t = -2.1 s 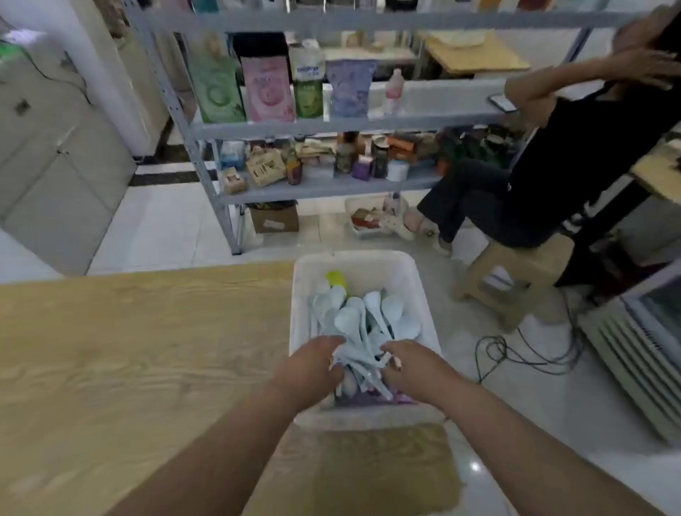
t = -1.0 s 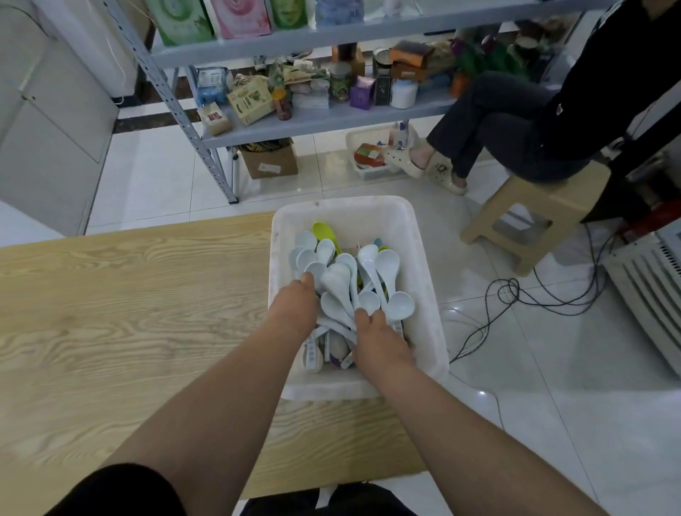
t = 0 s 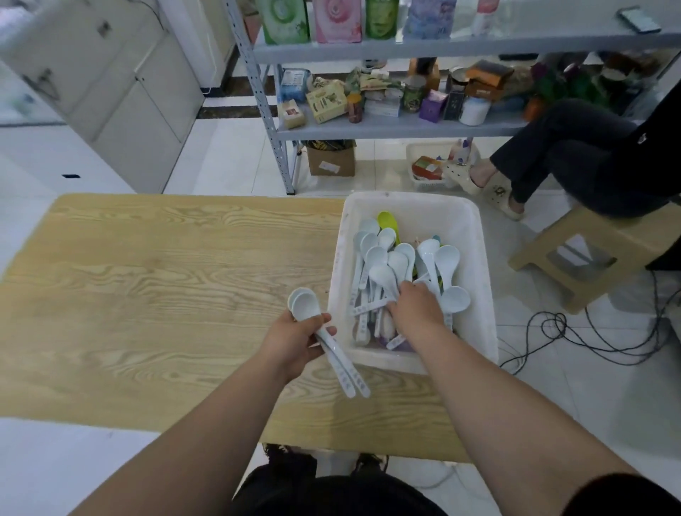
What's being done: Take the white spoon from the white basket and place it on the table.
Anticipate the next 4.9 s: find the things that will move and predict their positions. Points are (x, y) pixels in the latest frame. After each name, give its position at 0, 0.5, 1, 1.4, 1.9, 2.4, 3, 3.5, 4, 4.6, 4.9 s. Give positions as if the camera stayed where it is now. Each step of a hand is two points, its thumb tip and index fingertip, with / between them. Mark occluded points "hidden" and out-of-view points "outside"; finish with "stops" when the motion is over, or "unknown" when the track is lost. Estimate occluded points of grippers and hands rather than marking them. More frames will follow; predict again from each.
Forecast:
bunch of white plastic spoons: (322, 334) (261, 352) (86, 414) (56, 381) (40, 352) (33, 306) stops
left hand: (322, 320)/(318, 313) (254, 360)/(261, 336) (80, 411)/(82, 389) (35, 385)/(48, 373) (22, 360)/(38, 347) (7, 310)/(18, 304) outside/(22, 304) (83, 434)/(112, 417) (202, 421)/(226, 404) (340, 354)/(349, 347) (372, 314)/(370, 302)
right hand: (393, 299)/(401, 297) (285, 333)/(292, 333) (72, 432)/(79, 419) (44, 393)/(55, 377) (25, 346)/(34, 346) (34, 303)/(50, 294) (20, 333)/(48, 320) (106, 456)/(131, 446) (217, 449)/(238, 433) (387, 356)/(390, 346) (419, 324)/(434, 316)

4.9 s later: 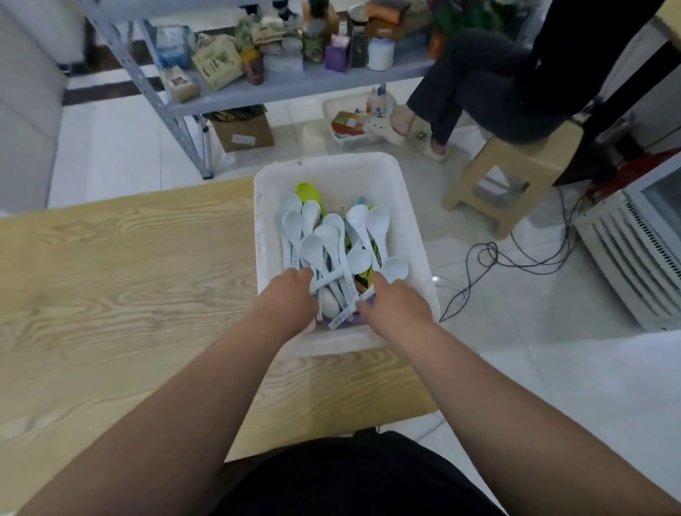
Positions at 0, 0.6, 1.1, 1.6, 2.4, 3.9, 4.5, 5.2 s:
bunch of white plastic spoons: (340, 277) (339, 262) (350, 266) (349, 267) (309, 302) outside outside outside
left hand: (311, 298)/(306, 286) (335, 276)/(307, 262) (351, 274)/(321, 252) (331, 260)/(325, 262) (304, 290)/(300, 282) outside outside outside
right hand: (361, 295)/(375, 283) (356, 281)/(360, 274) (374, 275)/(364, 259) (391, 259)/(381, 249) (335, 307)/(329, 295) outside outside outside

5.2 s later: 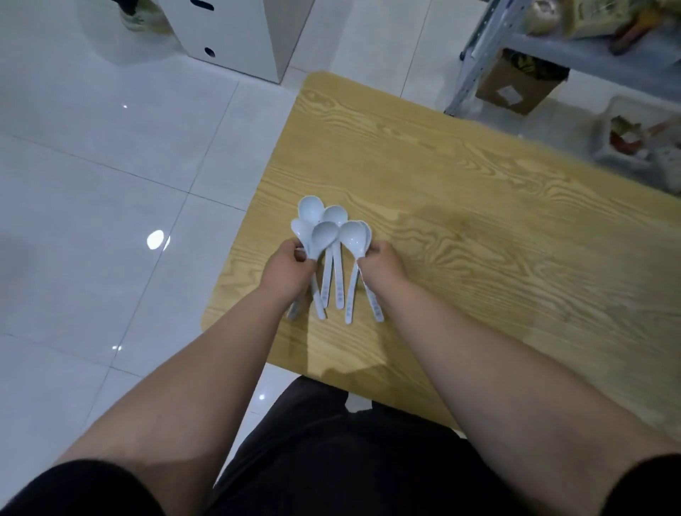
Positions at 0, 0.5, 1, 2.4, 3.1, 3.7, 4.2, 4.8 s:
left hand: (311, 259)/(309, 248) (312, 294)/(313, 257) (376, 338)/(386, 311) outside outside outside outside outside
right hand: (362, 257)/(359, 252) (348, 301)/(356, 262) (414, 358)/(412, 333) outside outside outside outside outside

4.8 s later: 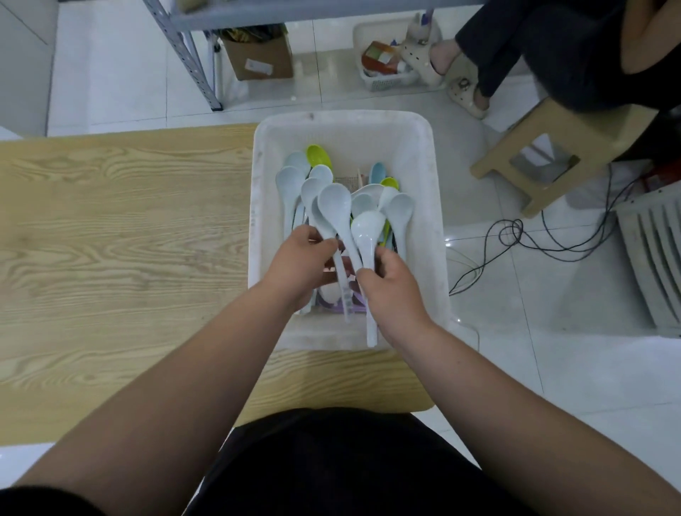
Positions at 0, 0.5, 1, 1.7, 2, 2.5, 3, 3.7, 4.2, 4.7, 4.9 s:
bunch of white plastic spoons: (347, 243) (259, 320) (111, 458) outside outside outside outside outside stops
left hand: (333, 244)/(334, 244) (255, 328)/(250, 320) (98, 473)/(86, 468) outside outside outside outside outside outside outside/(114, 483) (130, 492)/(152, 465)
right hand: (359, 269)/(351, 251) (287, 320)/(274, 293) (98, 470)/(88, 456) outside outside outside outside outside outside/(1, 451) outside/(158, 496) outside/(185, 484)

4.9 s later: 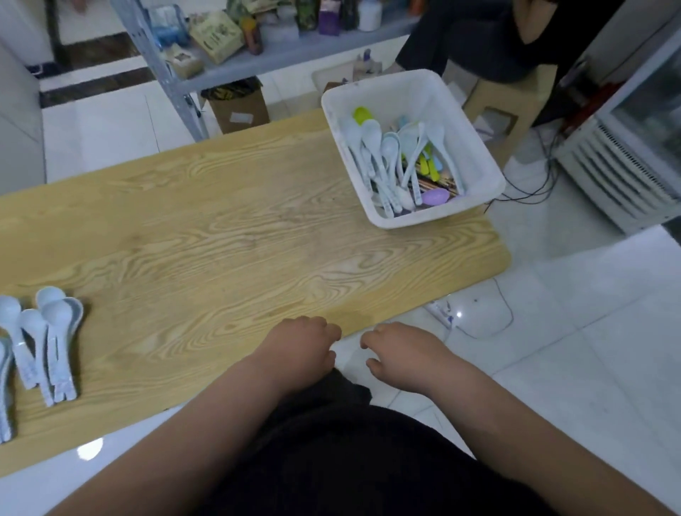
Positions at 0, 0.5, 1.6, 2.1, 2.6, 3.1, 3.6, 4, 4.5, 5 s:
left hand: (333, 346)/(336, 333) (367, 262)/(369, 253) (400, 173)/(388, 161) (386, 165)/(370, 148) (388, 156)/(372, 152) (385, 146)/(385, 152) (377, 139)/(379, 142) (372, 150)/(378, 155) (379, 158)/(382, 156) (380, 162)/(383, 158)
right hand: (368, 356)/(365, 343) (396, 266)/(394, 259) (435, 178)/(423, 150) (408, 169)/(407, 158) (418, 171)/(417, 152) (422, 157)/(413, 124) (426, 147)/(416, 133) (404, 154)/(412, 148) (377, 163)/(392, 148) (408, 147)/(407, 138)

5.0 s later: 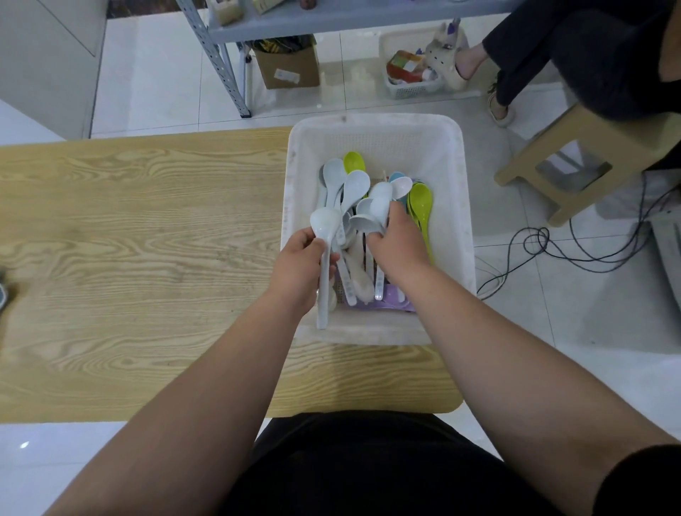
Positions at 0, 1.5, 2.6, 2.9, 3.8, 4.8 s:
bunch of white plastic spoons: (346, 239) (12, 502) (2, 341) outside outside outside
left hand: (320, 246)/(330, 239) (19, 475)/(41, 451) outside outside outside/(9, 356) (214, 396)/(229, 379)
right hand: (373, 229)/(381, 212) outside/(4, 486) (12, 351)/(16, 345) (7, 335)/(17, 328) (15, 394)/(37, 372) (250, 421)/(264, 402)

